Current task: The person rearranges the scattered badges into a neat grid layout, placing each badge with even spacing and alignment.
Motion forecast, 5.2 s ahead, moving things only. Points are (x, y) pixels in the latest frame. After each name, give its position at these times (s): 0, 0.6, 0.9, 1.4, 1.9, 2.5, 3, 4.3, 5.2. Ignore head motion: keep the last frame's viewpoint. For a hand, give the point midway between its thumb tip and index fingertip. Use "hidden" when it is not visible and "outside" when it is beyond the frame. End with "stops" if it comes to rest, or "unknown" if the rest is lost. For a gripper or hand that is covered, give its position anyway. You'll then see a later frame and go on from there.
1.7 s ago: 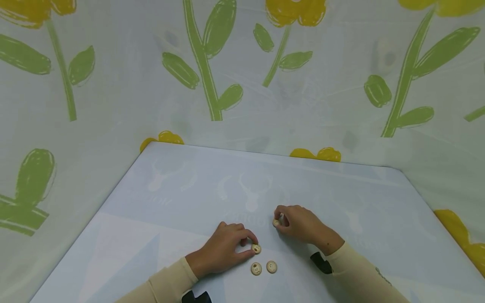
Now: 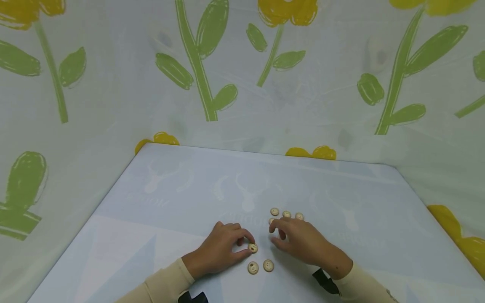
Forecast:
right hand: (270, 240) (269, 246) (269, 249) (268, 251) (267, 252) (268, 251) (267, 250) (267, 252) (266, 267)

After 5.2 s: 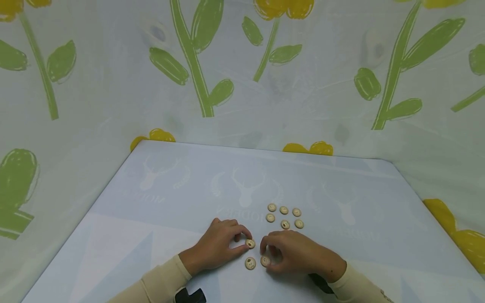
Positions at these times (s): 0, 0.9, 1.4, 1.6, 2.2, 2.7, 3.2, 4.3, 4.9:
round wooden badge: (265, 261) (266, 260) (269, 251) (271, 248) (274, 242) (274, 239) (274, 235) (294, 231) (301, 235)
right hand: (263, 263) (265, 263) (268, 254) (270, 251) (272, 246) (272, 242) (274, 238) (294, 235) (300, 237)

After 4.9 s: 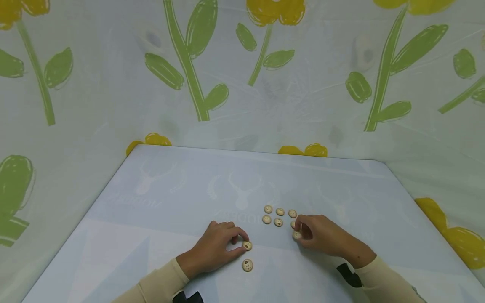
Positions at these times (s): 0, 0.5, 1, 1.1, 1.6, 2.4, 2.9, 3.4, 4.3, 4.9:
left hand: (246, 249) (245, 248) (246, 249) (246, 248) (246, 248) (246, 248) (245, 248) (245, 247) (244, 242) (242, 239)
right hand: (296, 238) (298, 239) (297, 240) (297, 240) (297, 240) (285, 242) (266, 251) (255, 260) (249, 266) (246, 268)

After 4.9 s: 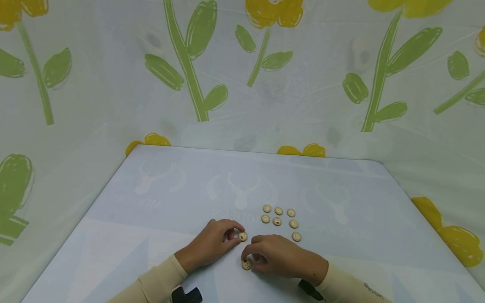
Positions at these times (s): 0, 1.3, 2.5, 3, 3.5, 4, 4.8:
round wooden badge with dark mark: (246, 264) (258, 255) (278, 232) stops
right hand: (246, 266) (258, 257) (277, 236) stops

